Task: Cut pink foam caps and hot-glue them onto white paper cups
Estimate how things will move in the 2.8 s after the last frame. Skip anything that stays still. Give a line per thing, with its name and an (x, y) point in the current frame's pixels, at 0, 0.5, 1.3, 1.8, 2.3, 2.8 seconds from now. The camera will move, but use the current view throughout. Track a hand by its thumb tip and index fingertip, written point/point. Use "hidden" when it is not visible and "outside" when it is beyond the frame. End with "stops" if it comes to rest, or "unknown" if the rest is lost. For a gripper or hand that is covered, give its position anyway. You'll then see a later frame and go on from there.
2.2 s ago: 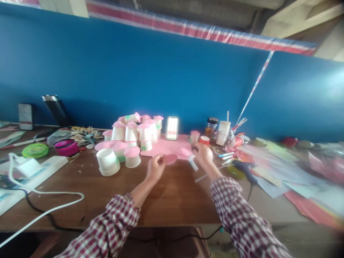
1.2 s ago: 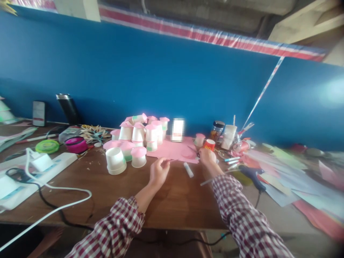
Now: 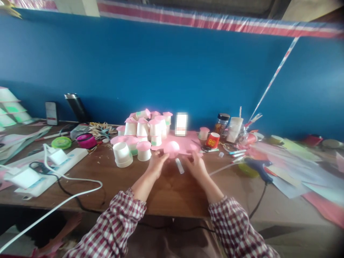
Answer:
pink foam disc cap: (172, 148) (170, 153) (178, 173) (176, 173) stops
white glue stick: (180, 166) (190, 152) (184, 162) (172, 170) (168, 173) (168, 174)
left hand: (171, 153)/(169, 151) (169, 157)/(164, 147) (172, 173)/(173, 175) (170, 170)/(171, 171) (171, 173)/(176, 174) (172, 172)/(177, 174)
right hand: (182, 157)/(185, 154) (190, 153)/(191, 155) (192, 156)/(190, 161) (178, 170)/(182, 172) (178, 173)/(182, 175) (177, 174)/(181, 176)

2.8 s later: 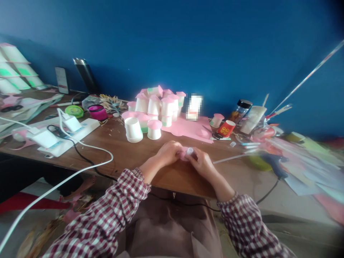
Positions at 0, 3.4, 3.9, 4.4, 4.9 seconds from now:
white glue stick: (189, 152) (192, 153) (201, 148) (205, 147) (226, 138)
left hand: (181, 154)/(186, 156) (181, 154)/(184, 157) (180, 154)/(183, 156) (180, 153)/(185, 150) (182, 152)/(180, 144)
right hand: (187, 155)/(191, 158) (188, 155)/(191, 157) (195, 149)/(194, 151) (199, 148)/(199, 148) (223, 140)/(225, 139)

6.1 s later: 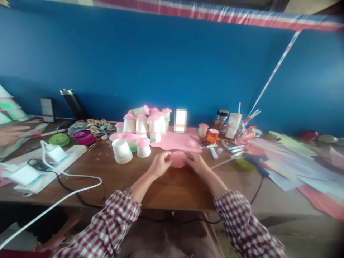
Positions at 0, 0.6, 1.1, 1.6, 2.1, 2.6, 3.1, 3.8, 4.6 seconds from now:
pink foam disc cap: (178, 159) (184, 154) (183, 157) (183, 154) (183, 155) (183, 154) (183, 154) (183, 154) (181, 151)
left hand: (175, 159)/(176, 156) (183, 157)/(181, 158) (178, 156)/(180, 155) (182, 157)/(182, 156) (184, 159)/(184, 158) (184, 158)/(183, 157) (184, 157)/(183, 156) (184, 157)/(183, 156) (185, 157)/(182, 153)
right hand: (182, 158)/(182, 154) (188, 153)/(190, 157) (187, 158)/(186, 159) (188, 154)/(188, 154) (189, 155)/(189, 156) (188, 152)/(189, 155) (187, 152)/(189, 155) (187, 152)/(191, 155) (187, 152)/(187, 156)

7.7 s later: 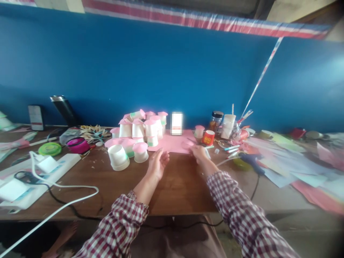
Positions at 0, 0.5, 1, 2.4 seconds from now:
pink foam disc cap: hidden (163, 150) (165, 148) (178, 170)
left hand: (163, 149)/(162, 150) (153, 149)/(153, 149) (157, 150)/(157, 149) (174, 165)/(176, 163)
right hand: (189, 147)/(191, 149) (169, 153)/(167, 147) (168, 148)/(169, 141) (186, 164)/(185, 157)

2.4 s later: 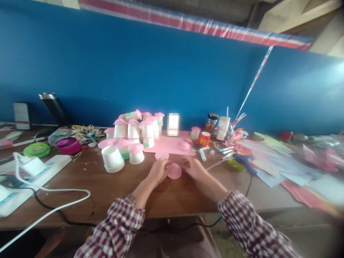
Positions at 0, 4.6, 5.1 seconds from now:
white glue stick: (203, 155) (180, 169) (184, 165)
left hand: (171, 166)/(172, 164) (171, 171)/(172, 176) (171, 171)/(172, 173)
right hand: (182, 166)/(182, 158) (178, 172)/(178, 172) (184, 166)/(182, 166)

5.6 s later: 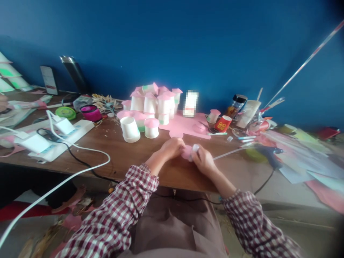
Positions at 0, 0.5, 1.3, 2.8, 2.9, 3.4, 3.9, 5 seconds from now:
white glue stick: (194, 150) (217, 133) (229, 136) stops
pink foam disc cap: (187, 153) (187, 150) (185, 148) (192, 137) stops
left hand: (184, 149)/(185, 152) (183, 147)/(183, 146) (182, 145)/(183, 142) (192, 140)/(191, 142) (193, 141)/(190, 142) (193, 140)/(190, 140) (196, 139)/(192, 139) (197, 140)/(194, 138)
right hand: (193, 149)/(194, 154) (217, 135)/(218, 133) (195, 143)/(196, 143) (198, 137)/(200, 132) (199, 136)/(200, 133) (198, 138)/(198, 142) unknown

